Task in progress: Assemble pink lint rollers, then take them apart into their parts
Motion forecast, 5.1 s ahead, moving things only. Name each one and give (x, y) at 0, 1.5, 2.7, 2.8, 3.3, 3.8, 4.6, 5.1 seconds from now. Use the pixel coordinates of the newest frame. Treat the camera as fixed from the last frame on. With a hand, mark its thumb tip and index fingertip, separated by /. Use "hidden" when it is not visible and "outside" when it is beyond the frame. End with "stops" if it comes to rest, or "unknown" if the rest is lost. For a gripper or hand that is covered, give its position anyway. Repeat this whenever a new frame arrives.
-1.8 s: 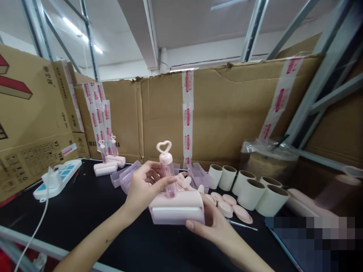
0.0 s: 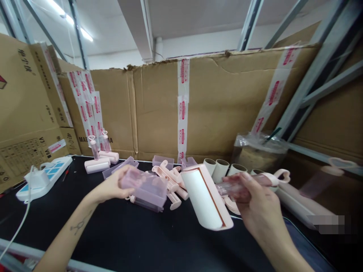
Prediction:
pink roller frame: (216, 196) (165, 196) (163, 241) (163, 242) (167, 241) (168, 242) (167, 223) (173, 221)
purple handle with heart loop: (250, 184) (176, 234) (165, 256) (166, 256) (171, 258) (173, 264) (168, 254) (181, 250)
translucent purple cover: (145, 189) (104, 191) stops
white adhesive roll: (201, 199) (162, 184) (163, 224) (164, 224) (166, 222) (166, 223) (147, 186) (154, 189)
round pink end cap: hidden hidden hidden hidden hidden hidden (155, 168) (166, 185)
left hand: (134, 192)/(138, 174) (156, 183)/(159, 178) (171, 234)/(165, 231) (172, 234)/(166, 231) (175, 232)/(169, 227) (175, 234)/(171, 227) (152, 177)/(153, 178) (158, 197)/(156, 182)
right hand: (238, 171)/(234, 178) (188, 222)/(171, 218) (185, 228)/(183, 217) (185, 229)/(183, 218) (186, 227)/(185, 216) (187, 228)/(185, 216) (186, 214)/(184, 209) (187, 204)/(187, 205)

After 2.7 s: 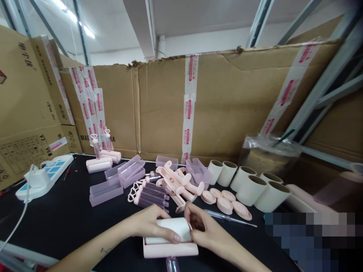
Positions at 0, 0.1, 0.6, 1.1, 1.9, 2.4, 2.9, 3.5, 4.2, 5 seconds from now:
pink roller frame: (170, 250) (171, 251) (175, 250) (176, 251) (174, 230) (180, 227) stops
purple handle with heart loop: (172, 265) (173, 266) (179, 268) outside (175, 263) (188, 258) (195, 260) stops
white adhesive roll: (170, 230) (171, 231) (172, 228) (173, 229) (153, 188) (159, 192) (169, 210) (169, 207) (161, 188) (173, 198)
round pink end cap: hidden hidden hidden hidden (161, 170) (173, 188) (185, 210) (198, 207) (210, 196) hidden
left hand: (179, 242)/(171, 238) (180, 242)/(173, 238) (183, 240)/(175, 233) (184, 242)/(178, 233) (159, 180)/(158, 180) (164, 200)/(161, 185) (173, 221)/(176, 199) (175, 218)/(174, 197) (165, 195)/(160, 178) (166, 202)/(162, 185)
right hand: (193, 236)/(191, 224) (194, 236)/(192, 224) (195, 234)/(194, 222) (195, 235)/(194, 223) (195, 220)/(191, 214) (194, 209)/(194, 209) (189, 218)/(182, 203) (206, 212)/(197, 198) (208, 192)/(211, 191) (194, 205)/(191, 193)

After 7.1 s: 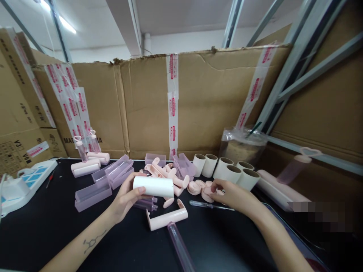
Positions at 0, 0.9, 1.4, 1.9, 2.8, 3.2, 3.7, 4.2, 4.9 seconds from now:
pink roller frame: (168, 218) (168, 218) (168, 218) (168, 218) (169, 219) (169, 218) (169, 216) (167, 195) (154, 205)
purple handle with heart loop: (180, 249) (180, 249) (180, 249) (180, 249) (181, 249) (181, 249) (176, 249) (161, 229) (136, 213)
white adhesive roll: (153, 187) (171, 190) (211, 166) (207, 169) (202, 169) (201, 170) (198, 168) stops
clear-handled screwdriver: (209, 206) (209, 206) (209, 206) (209, 206) (209, 206) (209, 206) (209, 206) (206, 205) (202, 204)
left hand: (144, 187)/(145, 176) (157, 202)/(152, 177) (153, 197)/(158, 190) (154, 199)/(160, 195) (161, 221)/(158, 209) (161, 228)/(158, 210) (156, 222)/(158, 217) (151, 196)/(145, 168) (147, 195)/(153, 190)
right hand: (211, 193)/(214, 194) (186, 198)/(183, 180) (215, 164)/(209, 155) (208, 163)/(208, 164) (204, 162)/(204, 164) (201, 164)/(198, 162) (201, 159)/(201, 155) (177, 201)/(187, 197) (203, 202)/(197, 201)

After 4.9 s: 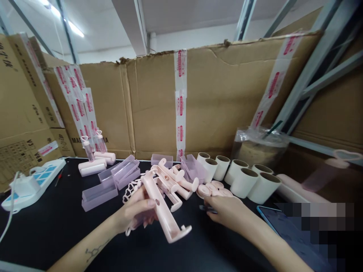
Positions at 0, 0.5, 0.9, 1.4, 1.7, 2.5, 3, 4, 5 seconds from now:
pink roller frame: (162, 209) (166, 219) (168, 223) (169, 224) (169, 224) (165, 220) (165, 223) (167, 187) (169, 166)
purple handle with heart loop: (142, 218) (145, 216) (147, 218) (148, 218) (148, 218) hidden hidden (154, 213) (155, 220)
clear-handled screwdriver: (213, 210) (219, 203) (202, 199) (201, 200) (198, 200) (187, 198) (188, 200) (196, 207) (201, 207)
left hand: (154, 198)/(160, 193) (163, 227)/(170, 211) (165, 231)/(170, 216) (166, 230)/(171, 215) (166, 231)/(172, 216) (166, 223)/(169, 217) (167, 230)/(170, 222) (163, 230)/(165, 207) (160, 230)/(169, 212)
right hand: (215, 207)/(208, 206) (224, 179)/(221, 175) (216, 185)/(216, 181) (212, 192)/(215, 189) (209, 188)/(210, 188) (198, 187)/(200, 189) (200, 188)/(202, 189) (183, 201)/(179, 200) (170, 156)/(170, 155)

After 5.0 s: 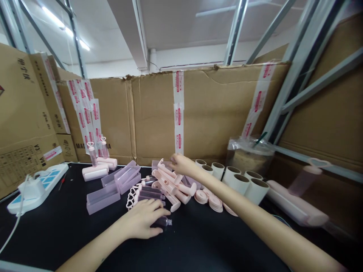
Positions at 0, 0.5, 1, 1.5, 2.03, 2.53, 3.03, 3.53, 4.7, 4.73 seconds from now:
clear-handled screwdriver: (198, 208) (200, 210) (207, 214) (217, 210) stops
pink lint roller with heart handle: (95, 169) (95, 169) (96, 169) (95, 165) (171, 206) (179, 220) (210, 200) (199, 211) (163, 215) (163, 216)
translucent purple cover: (96, 176) (96, 176) (97, 175) (96, 172) (169, 226) (174, 242) (118, 169) hidden (92, 184) (92, 184)
white adhesive roll: hidden hidden (96, 173) (95, 170) (169, 219) (174, 234) (199, 208) (190, 220) (163, 201) (163, 201)
left hand: (161, 231)/(170, 215) (152, 198)/(158, 189) (94, 162)/(80, 158) (98, 167)/(90, 163) (168, 225)/(163, 192) (167, 236)/(166, 200) (118, 170)/(117, 159) unknown
right hand: (170, 162)/(170, 161) (203, 211)/(191, 208) (214, 214)/(198, 210) (202, 212)/(189, 204) (181, 198)/(176, 188) (181, 203)/(179, 202) (217, 182)/(212, 176) (202, 191)/(199, 188) (184, 202)/(178, 191) (184, 201)/(178, 192)

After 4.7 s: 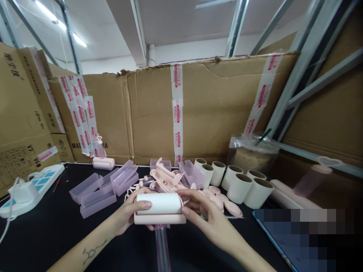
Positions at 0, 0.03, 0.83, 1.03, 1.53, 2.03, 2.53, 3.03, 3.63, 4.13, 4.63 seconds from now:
pink lint roller with heart handle: (161, 219) (160, 220) hidden hidden hidden hidden outside outside (186, 271) (179, 249) (180, 231)
white adhesive roll: (159, 204) (159, 205) (163, 256) (160, 257) (157, 258) (160, 253) (152, 256) (153, 263) (158, 258) (140, 222) (138, 209)
left hand: (151, 204)/(153, 198) (151, 206)/(153, 198) outside/(175, 258) outside/(177, 256) outside/(170, 267) outside/(174, 249) (174, 258)/(173, 241) outside/(174, 241) outside/(175, 237) (154, 204)/(147, 197) (144, 189)/(143, 192)
right hand: (183, 205)/(176, 194) (182, 205)/(176, 194) (183, 270)/(176, 247) (180, 267)/(175, 247) (179, 265)/(174, 246) (180, 267)/(176, 246) (182, 248)/(177, 236) (183, 260)/(177, 243) (186, 249)/(180, 239) (192, 228)/(189, 227) (188, 203)/(184, 205)

